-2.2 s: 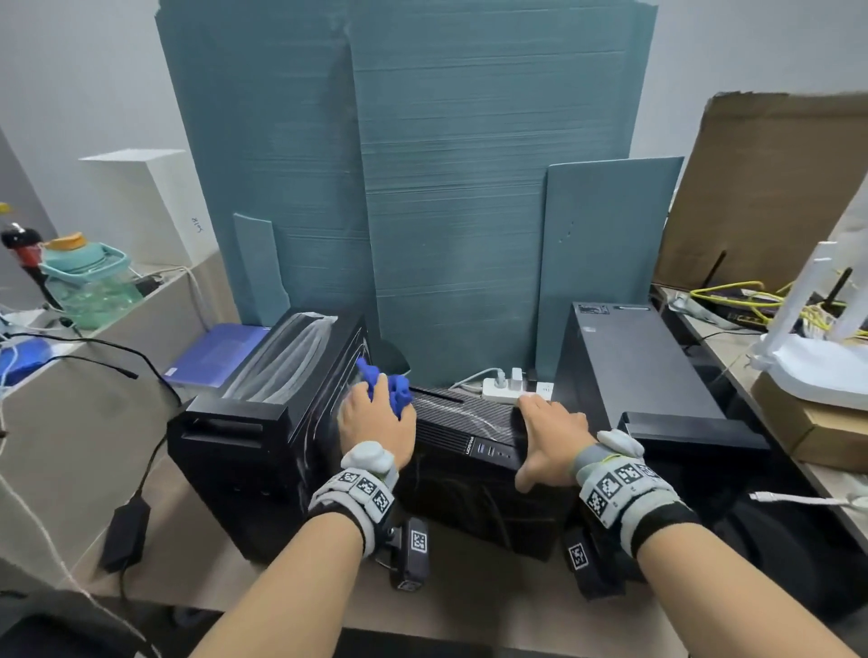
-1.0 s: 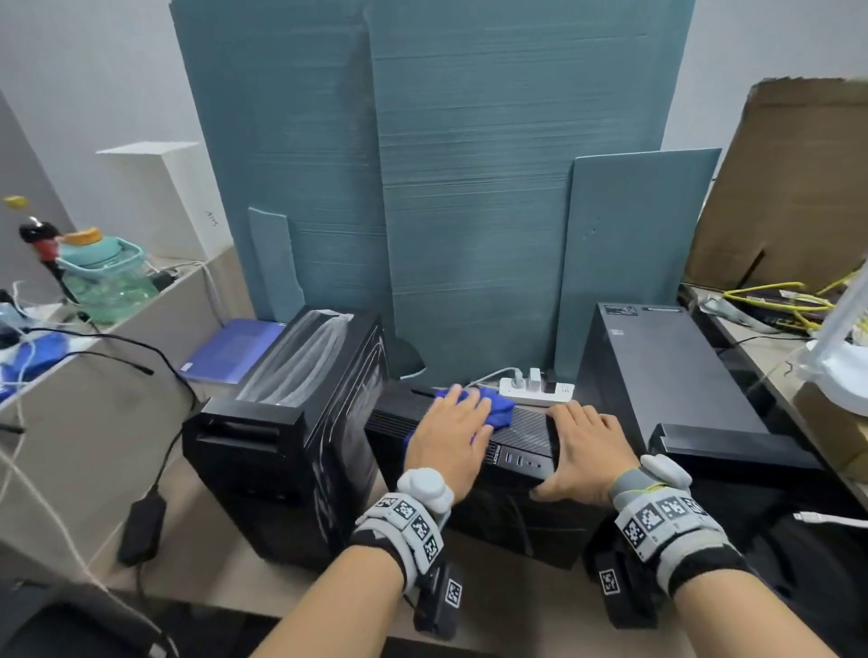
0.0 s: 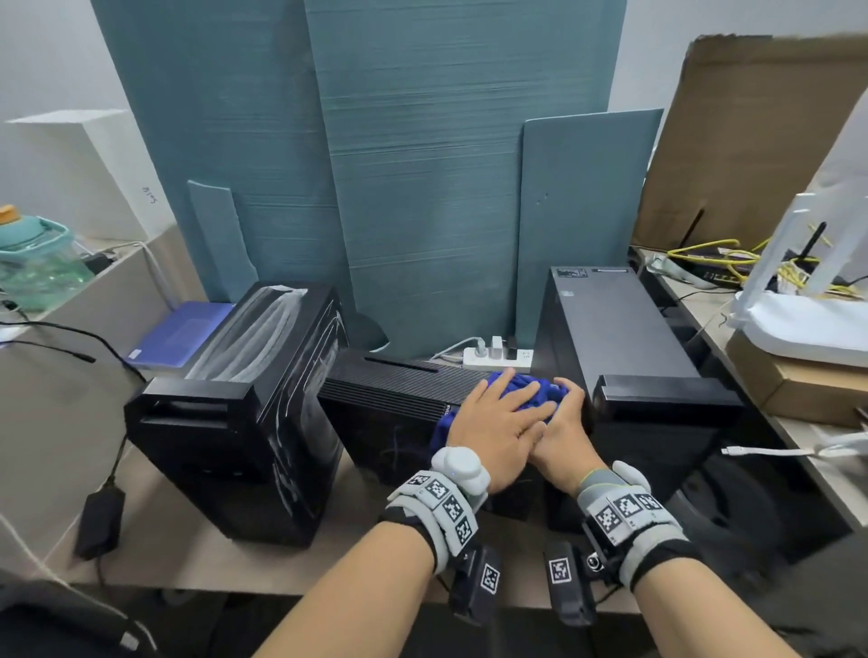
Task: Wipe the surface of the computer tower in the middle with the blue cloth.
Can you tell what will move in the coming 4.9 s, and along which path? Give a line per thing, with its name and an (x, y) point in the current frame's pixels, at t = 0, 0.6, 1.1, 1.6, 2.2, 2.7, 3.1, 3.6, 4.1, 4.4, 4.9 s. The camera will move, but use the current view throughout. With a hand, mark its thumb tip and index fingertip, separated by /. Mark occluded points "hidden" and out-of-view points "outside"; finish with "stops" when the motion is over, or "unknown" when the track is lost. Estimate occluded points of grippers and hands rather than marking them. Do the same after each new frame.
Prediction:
blue cloth: (526, 395) (537, 399) (519, 414) (524, 414) (374, 378) (443, 372) (438, 381) (462, 372) (488, 387) (383, 382) (358, 362)
slim black computer tower with ribbed front: (420, 434) (420, 425) (418, 427) (420, 427) (453, 436) (449, 438) (451, 438) (447, 435) (443, 433) (456, 437) (431, 427)
left hand: (541, 425)/(552, 408) (532, 416)/(541, 411) (512, 426)/(519, 428) (514, 435)/(524, 432) (359, 385)/(364, 367) (446, 389)/(441, 360) (443, 393)/(437, 355) (463, 379)/(454, 344) (480, 395)/(490, 363) (375, 367)/(374, 339) (331, 398)/(341, 354)
right hand: (503, 442)/(546, 384) (498, 449)/(540, 386) (497, 451)/(542, 378) (502, 445)/(539, 380) (500, 448)/(534, 382) (497, 447)/(531, 382) (497, 448)/(532, 381) (495, 448)/(532, 382) (497, 451)/(539, 384) (496, 447)/(536, 380) (461, 427)/(512, 383)

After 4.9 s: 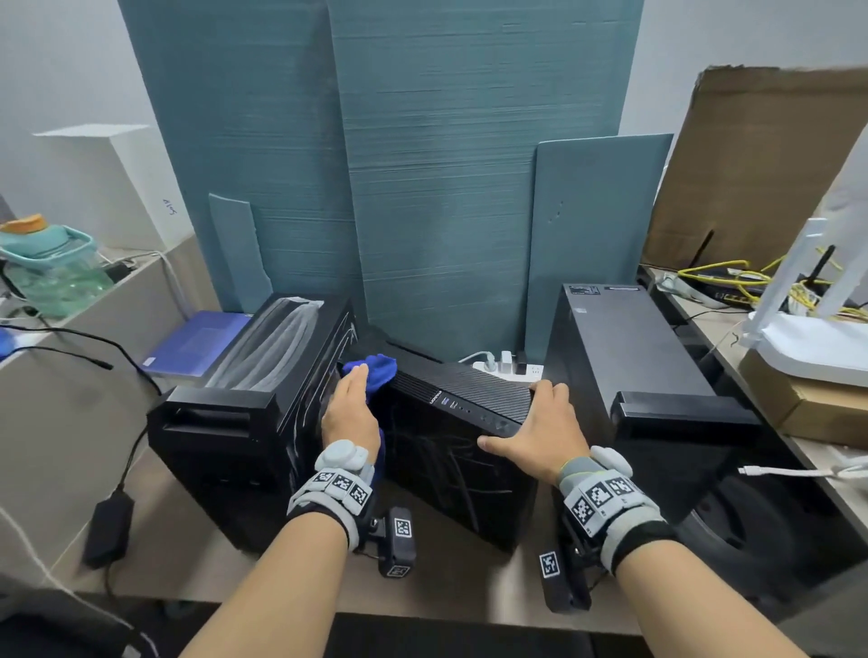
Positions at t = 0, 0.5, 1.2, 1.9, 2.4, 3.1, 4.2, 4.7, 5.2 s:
blue cloth: (376, 374) (410, 447) (444, 448) (471, 450) (471, 439) (417, 462) (416, 432) (413, 408) (461, 361)
slim black computer tower with ribbed front: (448, 441) (437, 438) (427, 425) (431, 419) (439, 425) (444, 423) (445, 413) (437, 413) (425, 409)
left hand: (348, 409)/(359, 366) (394, 434)/(406, 420) (434, 457)/(441, 437) (462, 434)/(459, 451) (478, 460)/(470, 436) (429, 481)/(411, 456) (433, 446)/(412, 423) (418, 429)/(402, 412) (462, 391)/(457, 354)
right hand: (479, 441)/(529, 398) (447, 441)/(512, 411) (458, 435)/(514, 427) (474, 413)/(523, 404) (479, 413)/(518, 388) (493, 404)/(524, 388) (500, 404)/(522, 385) (483, 408)/(513, 385) (474, 408)/(512, 388)

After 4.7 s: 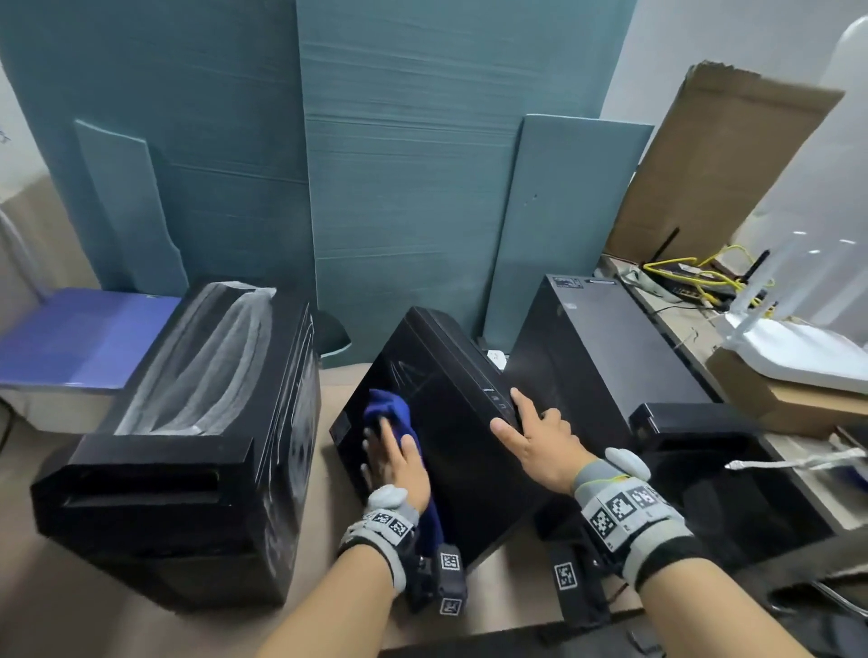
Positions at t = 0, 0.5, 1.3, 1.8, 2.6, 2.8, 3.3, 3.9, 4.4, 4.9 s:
blue cloth: (392, 415) (463, 367) (352, 460) (445, 359) (366, 488) (389, 487) (499, 432) (383, 543) (465, 426) (419, 437)
slim black computer tower with ribbed front: (437, 427) (422, 422) (441, 440) (451, 441) (444, 440) (445, 442) (439, 448) (443, 453) (425, 437) (444, 434)
left hand: (402, 440)/(378, 419) (466, 401)/(457, 359) (364, 462)/(342, 459) (443, 382)/(436, 347) (374, 501)/(354, 482) (401, 505)/(377, 481) (504, 472)/(485, 429) (377, 548)/(353, 531) (481, 461)/(461, 420) (415, 439)/(394, 413)
right hand: (496, 422)/(518, 391) (486, 423)/(516, 395) (496, 439)/(522, 398) (497, 439)/(521, 397) (494, 437)/(522, 399) (508, 420)/(521, 399) (518, 410)/(519, 400) (523, 422)/(518, 401) (502, 422)/(502, 397) (511, 422)/(509, 392)

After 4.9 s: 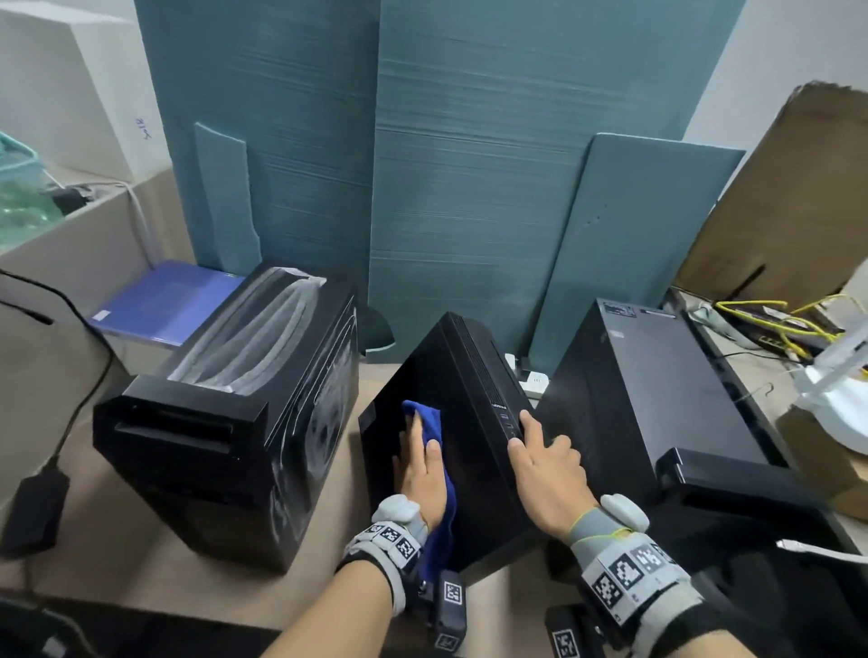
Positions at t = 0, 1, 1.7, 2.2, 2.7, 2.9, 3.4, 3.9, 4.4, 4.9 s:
blue cloth: (434, 441) (437, 483) (449, 452) (426, 417) (405, 405) (408, 411) (412, 451) (419, 446) (432, 465) (452, 556)
slim black computer tower with ribbed front: (454, 441) (434, 441) (450, 441) (446, 469) (456, 464) (459, 452) (449, 455) (450, 451) (463, 449) (499, 402)
left hand: (429, 441)/(414, 413) (462, 537)/(424, 458) (445, 467)/(438, 418) (396, 445)/(429, 405) (404, 479)/(425, 364) (415, 472)/(416, 382) (439, 491)/(406, 415) (426, 497)/(405, 425) (439, 522)/(419, 444) (499, 524)/(435, 450)
right hand: (523, 441)/(529, 411) (479, 459)/(491, 412) (467, 532)/(494, 427) (493, 501)/(497, 388) (546, 478)/(515, 380) (555, 447)/(518, 374) (498, 372)/(534, 352) (482, 366)/(529, 381) (511, 372)/(536, 378) (519, 338)/(562, 320)

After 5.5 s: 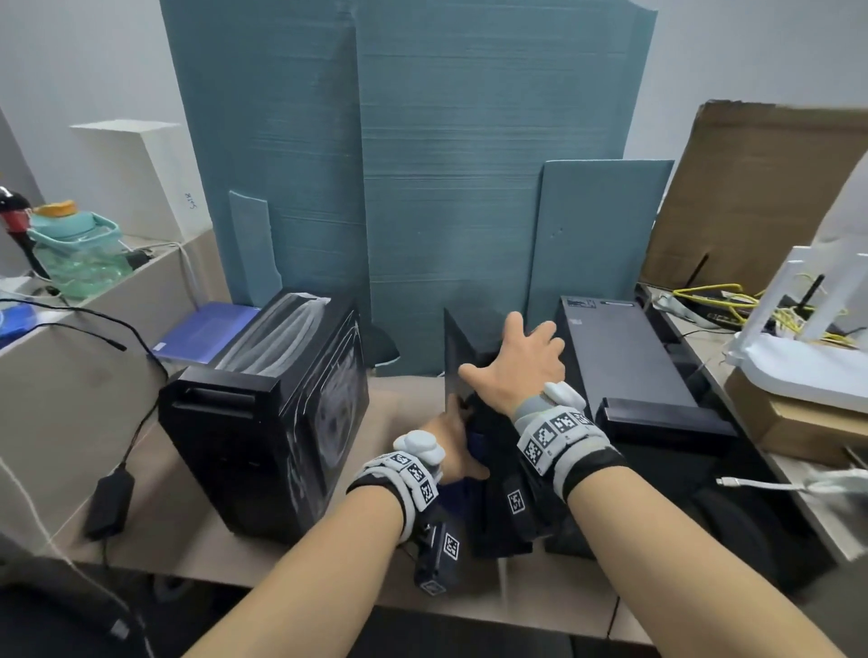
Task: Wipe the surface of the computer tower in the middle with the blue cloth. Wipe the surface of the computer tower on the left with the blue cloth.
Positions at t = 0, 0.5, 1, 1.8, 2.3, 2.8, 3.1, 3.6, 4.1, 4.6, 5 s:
blue cloth: (464, 491) (475, 497) (486, 502) (447, 477) (280, 382) (233, 415) (196, 416) (276, 454) (359, 361) (319, 355) (342, 393)
slim black computer tower with ribbed front: (488, 414) (503, 407) (522, 396) (533, 393) stops
black computer tower with top handle: (267, 410) (267, 410) (267, 410) (267, 410) (267, 410) (241, 413) (220, 408) (267, 419) (312, 423) (312, 433) (293, 420)
left hand: (491, 477)/(469, 409) (509, 513)/(483, 414) (503, 500)/(491, 425) (447, 435)/(434, 398) (275, 367)/(264, 335) (190, 359)/(196, 372) (184, 371)/(198, 376) (284, 388)/(284, 397) (370, 397)/(398, 376) (313, 354)/(314, 322) (381, 427)/(413, 407)
right hand: (464, 372)/(508, 342) (498, 423)/(536, 391) (505, 421)/(546, 393) (450, 383)/(462, 376) (331, 385)/(326, 367) (271, 372)/(266, 367) (220, 368)/(230, 377) (316, 375)/(342, 391) (383, 383)/(423, 370) (384, 396)/(410, 361) (396, 380)/(430, 363)

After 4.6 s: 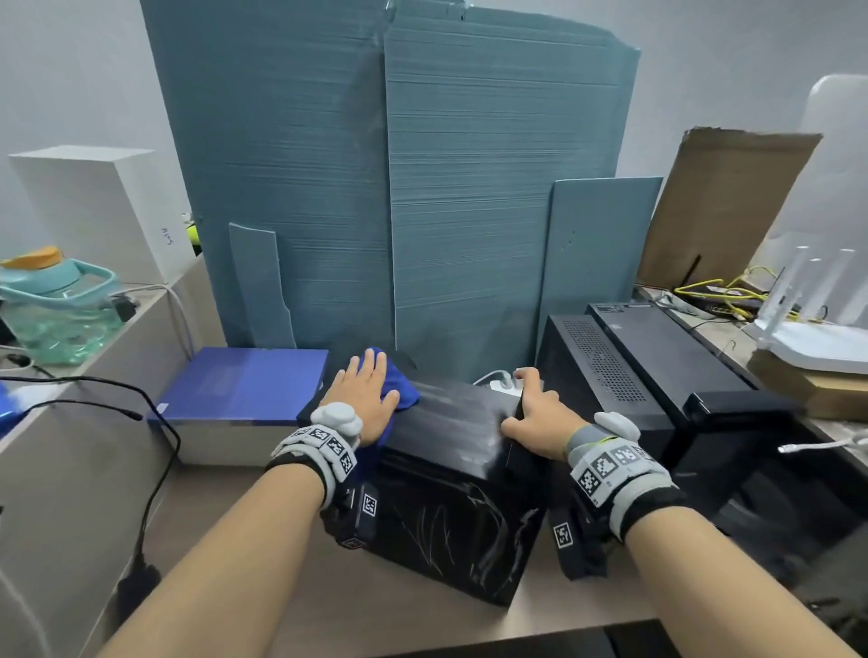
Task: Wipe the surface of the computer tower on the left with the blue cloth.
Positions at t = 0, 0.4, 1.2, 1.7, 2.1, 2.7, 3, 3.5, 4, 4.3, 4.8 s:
blue cloth: (393, 391) (438, 427) (443, 393) (389, 379) (491, 382) (404, 444) (480, 516) (429, 445) (489, 473) (421, 437) (331, 421)
black computer tower with top handle: (441, 475) (405, 465) (421, 476) (435, 471) (406, 463) (427, 475) (407, 468) (421, 472) (410, 474) (424, 478) (423, 478)
left hand: (390, 391)/(380, 356) (494, 455)/(515, 430) (459, 423)/(451, 401) (390, 383)/(378, 355) (498, 421)/(506, 409) (410, 411)/(405, 389) (503, 483)/(494, 407) (421, 475)/(423, 392) (485, 497)/(482, 410) (388, 463)/(409, 392) (309, 455)/(302, 421)
right hand: (506, 424)/(514, 384) (503, 405)/(527, 384) (522, 404)/(536, 380) (529, 388)/(533, 374) (515, 394)/(530, 379) (513, 402)/(526, 377) (513, 404)/(528, 379) (507, 404)/(528, 378) (503, 413)/(527, 381) stops

